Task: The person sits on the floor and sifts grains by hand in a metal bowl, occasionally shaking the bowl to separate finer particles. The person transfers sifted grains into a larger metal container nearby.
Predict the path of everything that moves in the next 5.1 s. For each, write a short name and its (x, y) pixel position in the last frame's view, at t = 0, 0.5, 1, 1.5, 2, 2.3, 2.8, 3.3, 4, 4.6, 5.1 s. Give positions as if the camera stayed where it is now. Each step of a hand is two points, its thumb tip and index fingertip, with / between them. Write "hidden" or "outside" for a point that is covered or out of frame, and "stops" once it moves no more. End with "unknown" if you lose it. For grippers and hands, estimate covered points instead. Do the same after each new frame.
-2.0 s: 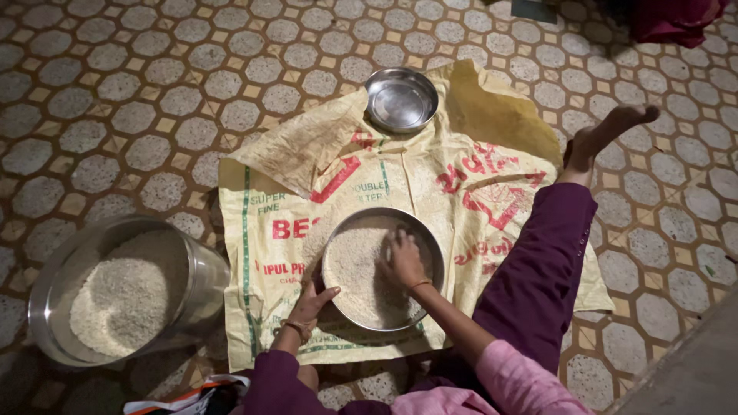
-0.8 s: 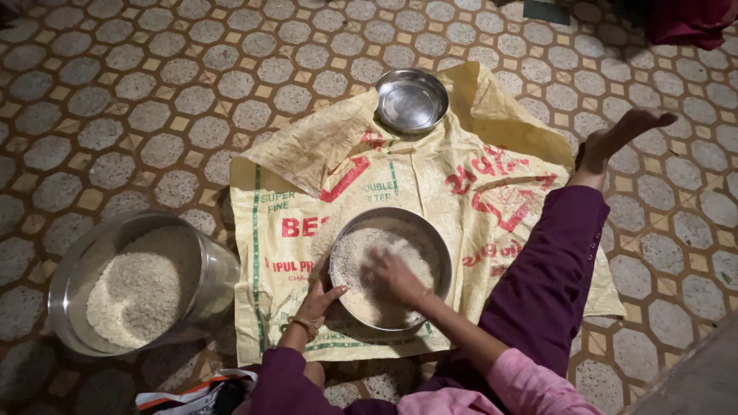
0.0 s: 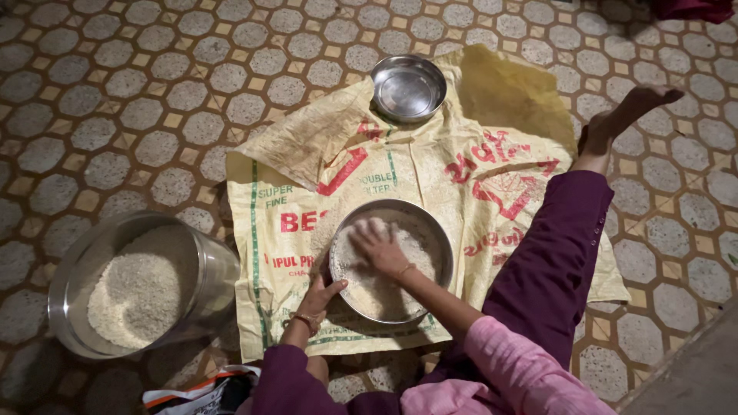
right hand: (353, 270)/(351, 233) (381, 285)/(376, 281) (375, 259)/(371, 246) (389, 301)/(382, 297) (415, 294)/(416, 294) (420, 256)/(415, 243) (374, 302)/(365, 295) (376, 292)/(369, 286) (382, 270)/(371, 253) (363, 306)/(348, 286) (402, 247)/(398, 224)

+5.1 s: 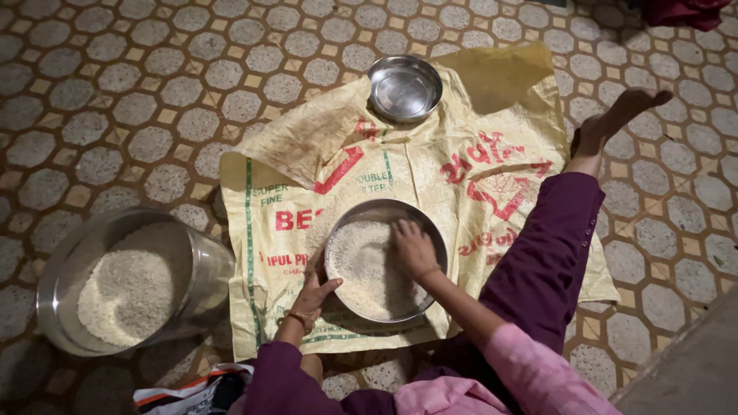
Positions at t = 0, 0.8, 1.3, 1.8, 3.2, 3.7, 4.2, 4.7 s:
left hand: (343, 279)/(327, 261) (344, 281)/(322, 246) (342, 281)/(326, 246) (339, 281)/(325, 248) (340, 277)/(325, 247) (338, 278)/(322, 247) (340, 279)/(323, 260) (337, 278)/(319, 264)
right hand: (398, 245)/(394, 222) (365, 260)/(371, 223) (359, 247)/(371, 213) (375, 286)/(370, 286) (364, 307)/(363, 305) (407, 254)/(402, 247) (409, 256)/(401, 240) (393, 308)/(381, 308)

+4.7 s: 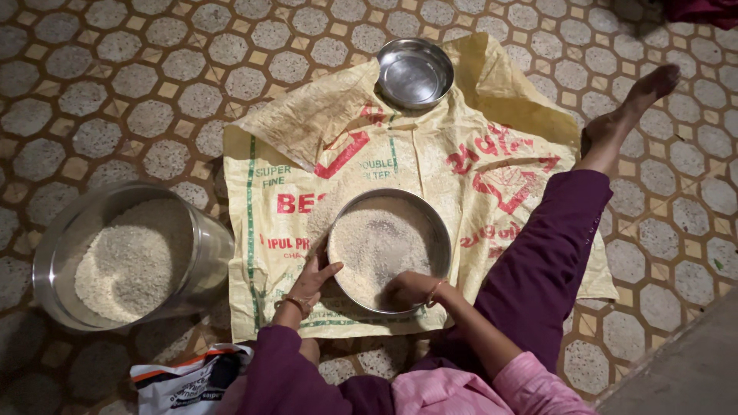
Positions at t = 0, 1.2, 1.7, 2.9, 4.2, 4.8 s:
round steel sieve: (390, 251) (391, 251) (391, 251) (392, 253) (381, 244) (405, 195)
left hand: (339, 265)/(321, 251) (343, 265)/(321, 246) (345, 264)/(327, 243) (344, 265)/(326, 237) (322, 257)/(316, 244) (301, 240)/(323, 232)
right hand: (394, 298)/(382, 297) (379, 218)/(389, 196) (377, 259)/(367, 254) (380, 249)/(383, 221) (438, 243)/(435, 236) (439, 237)/(435, 238)

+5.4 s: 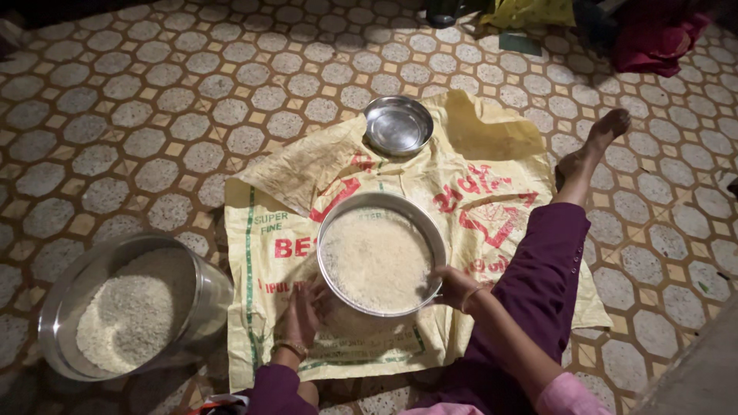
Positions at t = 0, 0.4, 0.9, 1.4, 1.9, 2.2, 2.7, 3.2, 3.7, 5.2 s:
round steel sieve: (381, 254) (357, 211) (88, 162) (27, 357) (276, 171) (416, 202) (407, 261) (389, 260) (419, 257) (363, 245)
left hand: (295, 287)/(316, 275) (305, 285)/(319, 272) (305, 283)/(319, 273) (310, 285)/(322, 278) (306, 288)/(320, 276) (290, 286)/(304, 272) (340, 290)/(321, 279) (373, 298)/(356, 269) (339, 288)/(327, 265) (320, 278)/(328, 278)
right hand: (432, 274)/(431, 277) (409, 242)/(409, 232) (211, 230)/(232, 171) (177, 305)/(141, 293) (327, 236)/(352, 194) (439, 245)/(465, 226) (423, 313)/(453, 291) (408, 304)/(433, 290) (470, 270)/(457, 277) (448, 249)/(423, 244)

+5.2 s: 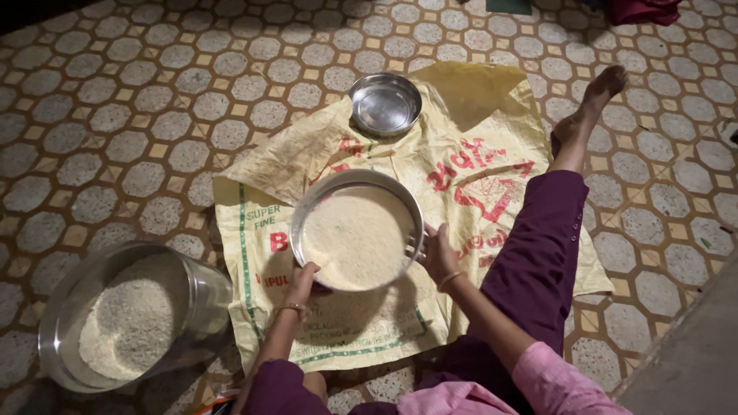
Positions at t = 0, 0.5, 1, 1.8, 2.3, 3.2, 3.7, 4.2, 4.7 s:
round steel sieve: (356, 231) (326, 206) (335, 200) (320, 177) (341, 206) (362, 234) (384, 263) stops
yellow printed woven sack: (397, 217) (397, 216) (399, 217) (415, 216) (399, 220) (392, 217) stops
left hand: (316, 267)/(324, 266) (308, 255)/(313, 257) (313, 249)/(320, 249) (296, 237)/(306, 240) (316, 254)/(315, 249) (335, 285)/(337, 288) (341, 286)/(335, 296) (328, 287)/(317, 293) (326, 288)/(316, 293)
right hand: (443, 227)/(418, 224) (305, 360)/(310, 335) (303, 367)/(313, 351) (330, 292)/(331, 291) (335, 338)/(323, 334) (403, 237)/(397, 228) (431, 241)/(431, 232) (426, 242)/(423, 228) (333, 292)/(326, 266)

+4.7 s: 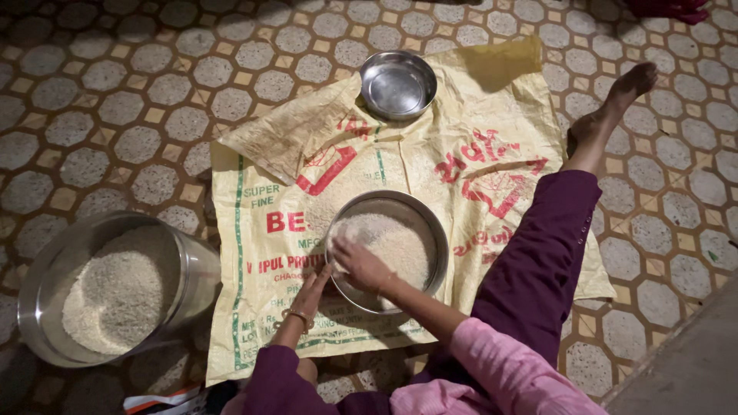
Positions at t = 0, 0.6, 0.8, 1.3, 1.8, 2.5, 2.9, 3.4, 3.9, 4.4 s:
right hand: (333, 274)/(328, 247) (408, 261)/(399, 253) (406, 265)/(398, 257) (397, 253)/(389, 245) (388, 240)/(386, 241) (401, 237)/(400, 235) (410, 224)/(408, 222) (382, 239)/(376, 236) (376, 243)/(364, 233) (344, 270)/(333, 255)

